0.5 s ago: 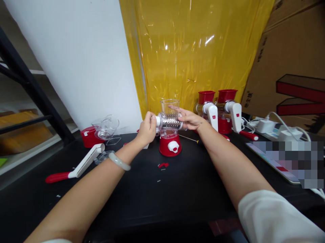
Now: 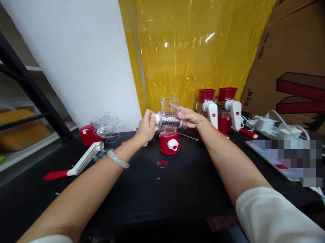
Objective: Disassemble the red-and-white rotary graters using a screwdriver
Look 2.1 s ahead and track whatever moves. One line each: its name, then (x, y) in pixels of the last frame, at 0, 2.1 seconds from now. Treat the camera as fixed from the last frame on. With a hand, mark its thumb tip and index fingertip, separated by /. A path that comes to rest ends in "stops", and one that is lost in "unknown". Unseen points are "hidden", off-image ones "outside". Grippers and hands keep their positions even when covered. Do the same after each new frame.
metal grater drum with white end: (170, 120) (174, 113)
clear plastic grater housing: (170, 115) (175, 111)
right hand: (178, 118)/(168, 106) (181, 121)/(182, 117)

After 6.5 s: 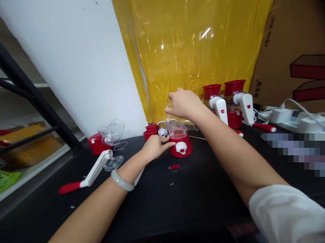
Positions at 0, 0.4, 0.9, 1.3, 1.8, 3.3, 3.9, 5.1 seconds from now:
clear plastic grater housing: (176, 122) (176, 121) (176, 118) (177, 117) (196, 108) (193, 118) (192, 127) (192, 127)
red grater base with white knob: (180, 146) (180, 146) (180, 145) (180, 146) (181, 141) (180, 142) (181, 143) (147, 125)
left hand: (176, 144)/(170, 146) (175, 144)/(169, 147) (175, 143)/(169, 147) (175, 145)/(171, 142) (178, 145)/(172, 127) (181, 151)/(175, 133) (181, 151)/(169, 131) (155, 134)/(142, 110)
right hand: (166, 108)/(170, 102) (166, 109)/(168, 102) (170, 111)/(165, 99) (173, 106)/(170, 95) (190, 100)/(191, 89) (178, 110)/(182, 102) (177, 147)/(177, 134) (148, 120)/(150, 103)

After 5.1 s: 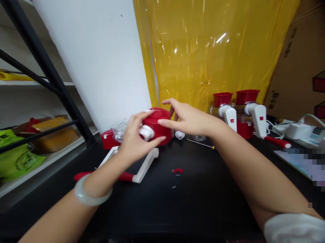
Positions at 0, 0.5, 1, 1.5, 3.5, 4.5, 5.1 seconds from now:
white crank handle with red grip: (144, 167) (144, 167) (144, 167) (144, 167) (144, 167) (143, 163) (144, 161)
red grater base with white knob: (156, 127) (92, 121) (105, 127) stops
black and yellow screwdriver: (211, 147) (211, 147) (211, 147) (211, 147) (211, 147) (210, 149) (198, 145)
left hand: (162, 137)/(153, 113) (99, 121)/(81, 111) (110, 129)/(97, 120) (110, 131)/(98, 118) (100, 121)/(85, 111) (154, 149)/(153, 148) (153, 146)/(156, 144)
right hand: (158, 123)/(161, 107) (163, 122)/(162, 115) (167, 120)/(165, 116) (168, 120)/(166, 115) (170, 119)/(169, 114) (214, 153)/(218, 152) (204, 149)/(207, 145)

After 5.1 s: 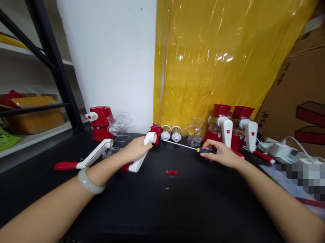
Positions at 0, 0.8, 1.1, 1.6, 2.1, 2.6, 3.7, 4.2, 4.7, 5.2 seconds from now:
white crank handle with red grip: (141, 157) (145, 163) (145, 163) (146, 164) (148, 160) (149, 159) (151, 154) (153, 157) stops
black and yellow screwdriver: (196, 149) (194, 153) (194, 152) (193, 151) (191, 147) (191, 145) (192, 138) (191, 140) stops
left hand: (151, 144)/(153, 143) (155, 151)/(155, 149) (155, 151)/(155, 149) (156, 153)/(157, 152) (158, 151)/(156, 148) (158, 152)/(156, 147) (160, 147)/(157, 144) stops
right hand: (201, 154)/(204, 151) (199, 158)/(201, 155) (199, 157)/(202, 155) (200, 152)/(203, 149) (207, 137)/(203, 143) (204, 141)/(205, 142) (205, 132)/(208, 138) (205, 135)/(206, 135) (204, 134)/(206, 138) (207, 136)/(208, 138)

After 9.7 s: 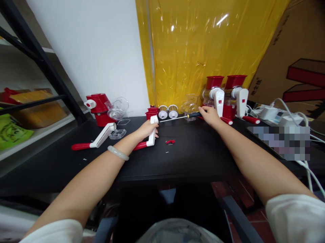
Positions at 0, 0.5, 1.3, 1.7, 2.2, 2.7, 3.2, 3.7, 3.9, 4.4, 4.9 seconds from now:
black and yellow screwdriver: (186, 116) (188, 121) (187, 119) (187, 118) (190, 123) (188, 120) (188, 118) (188, 117) (188, 119) (188, 122) (189, 117)
left hand: (160, 127)/(158, 124) (159, 128)/(156, 122) (158, 127)/(158, 123) (158, 128)/(157, 125) (158, 126)/(157, 119) (157, 126)/(155, 117) (157, 126)/(156, 120) (159, 127)/(159, 123) (157, 127)/(156, 120) (156, 125)/(155, 117) (156, 125)/(155, 118)
right hand: (197, 107)/(200, 115) (196, 117)/(199, 125) (198, 111)/(198, 120) (198, 110)/(198, 117) (195, 117)/(201, 131) (197, 114)/(199, 124) (197, 111)/(198, 119) (197, 110)/(198, 116) (196, 113)/(198, 119) (195, 117)/(198, 127) (199, 110)/(199, 118)

